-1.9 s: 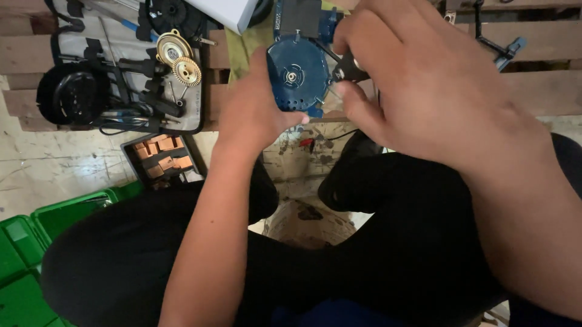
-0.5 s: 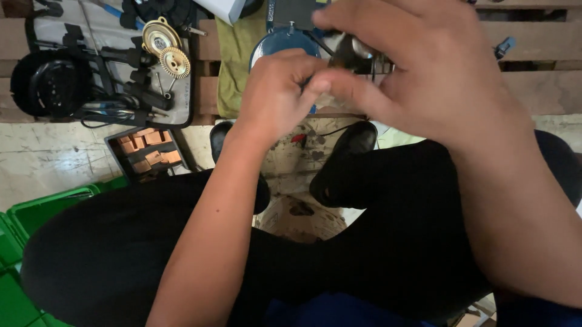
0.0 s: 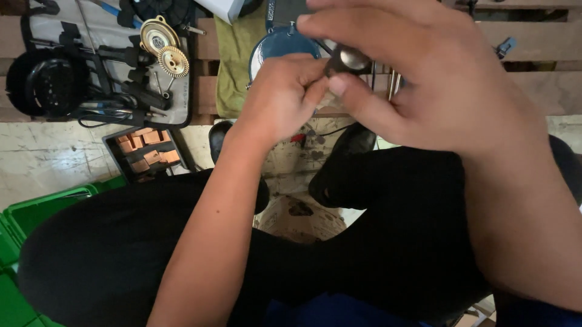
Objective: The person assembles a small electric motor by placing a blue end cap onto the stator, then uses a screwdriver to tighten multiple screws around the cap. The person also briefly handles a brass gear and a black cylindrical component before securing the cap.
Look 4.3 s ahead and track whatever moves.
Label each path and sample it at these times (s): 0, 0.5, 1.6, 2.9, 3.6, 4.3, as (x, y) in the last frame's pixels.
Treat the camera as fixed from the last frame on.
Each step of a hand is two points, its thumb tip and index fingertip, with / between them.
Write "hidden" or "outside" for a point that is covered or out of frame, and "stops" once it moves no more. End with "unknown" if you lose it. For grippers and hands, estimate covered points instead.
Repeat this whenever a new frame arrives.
black-handled screwdriver: (344, 62) (336, 55) (328, 73) (340, 79) (350, 72) (349, 76)
blue electric motor with end cap: (286, 42) (286, 42) (278, 63) (273, 63) (280, 62) (284, 60)
left hand: (333, 77)/(304, 98) (321, 75)/(309, 90) (279, 117)/(258, 51) (274, 121)/(249, 49) (274, 120)/(248, 46) (270, 116)/(249, 44)
right hand: (326, 94)/(314, 29) (342, 70)/(319, 30) (335, 94)/(354, 63) (351, 106)/(370, 61) (364, 98)/(379, 42) (372, 101)/(371, 56)

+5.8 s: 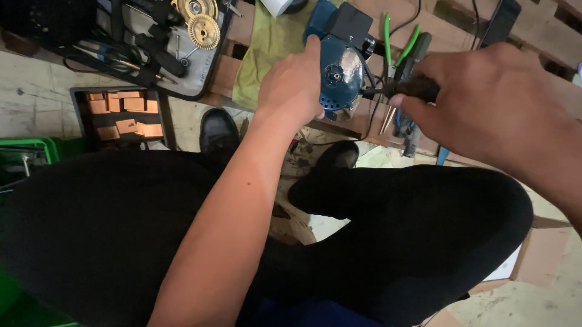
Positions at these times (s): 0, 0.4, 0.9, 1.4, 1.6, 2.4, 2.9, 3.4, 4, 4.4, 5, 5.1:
black-handled screwdriver: (407, 89) (423, 79) (522, 19) (462, 9) (458, 2) (425, 11) (372, 60) (372, 59) (376, 48) (448, 56) (400, 133) (391, 126)
blue electric motor with end cap: (340, 64) (338, 56) (336, 57) (336, 57) (336, 57) (336, 57) (336, 51) (335, 47) (334, 50) (359, 53) stops
left hand: (314, 113)/(310, 39) (312, 96)/(314, 39) (336, 0)/(358, 4) outside outside (300, 9)/(314, 4) (324, 58)/(305, 34) (322, 51)/(319, 29) (302, 55)/(302, 34) (332, 60)/(341, 37) (362, 108)/(382, 39) (352, 101)/(373, 38)
right hand: (404, 102)/(432, 85) (423, 92)/(461, 86) (512, 21)/outside outside outside (400, 14)/(403, 0) (349, 74)/(353, 38) (347, 66)/(350, 40) (359, 60)/(355, 37) (422, 62)/(420, 49) (358, 127)/(367, 105) (359, 112)/(365, 104)

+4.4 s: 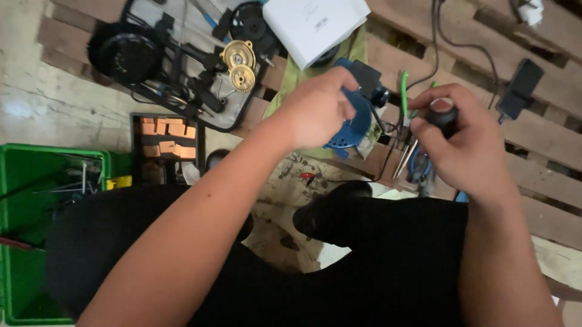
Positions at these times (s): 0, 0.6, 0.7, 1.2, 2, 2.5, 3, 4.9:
black-handled screwdriver: (438, 116) (381, 179) (375, 173) (396, 139) (419, 117) (368, 119) (369, 120) (360, 133)
blue electric motor with end cap: (353, 109) (353, 109) (353, 109) (353, 109) (353, 109) (345, 117) (346, 122) (336, 128)
small metal screw: hidden (344, 161) (340, 155) (359, 115) (315, 136) (311, 139) stops
left hand: (337, 111)/(348, 92) (346, 156)/(367, 104) (341, 150)/(362, 101) (336, 112)/(353, 100) (311, 133)/(312, 133) (306, 138)/(310, 138) (305, 136)/(309, 134) (305, 141)/(308, 138)
right hand: (416, 119)/(414, 108) (344, 170)/(352, 154) (348, 158)/(352, 152) (367, 115)/(368, 113) (403, 98)/(401, 106) (344, 146)/(372, 110) (344, 144)/(371, 105) (362, 136)/(379, 114)

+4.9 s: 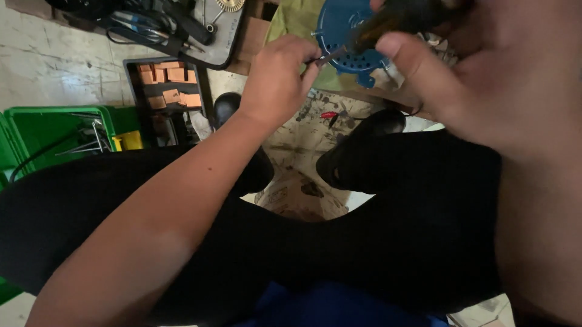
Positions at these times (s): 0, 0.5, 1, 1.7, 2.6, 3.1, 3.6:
black-handled screwdriver: (382, 29) (379, 32) (376, 35) (361, 50) (353, 30) (365, 51) (360, 45)
left hand: (315, 64)/(317, 59) (319, 63)/(316, 64) (318, 62)/(317, 64) (318, 63)/(316, 62) (320, 65)/(309, 68) (320, 60)/(312, 58) (313, 58)/(307, 69)

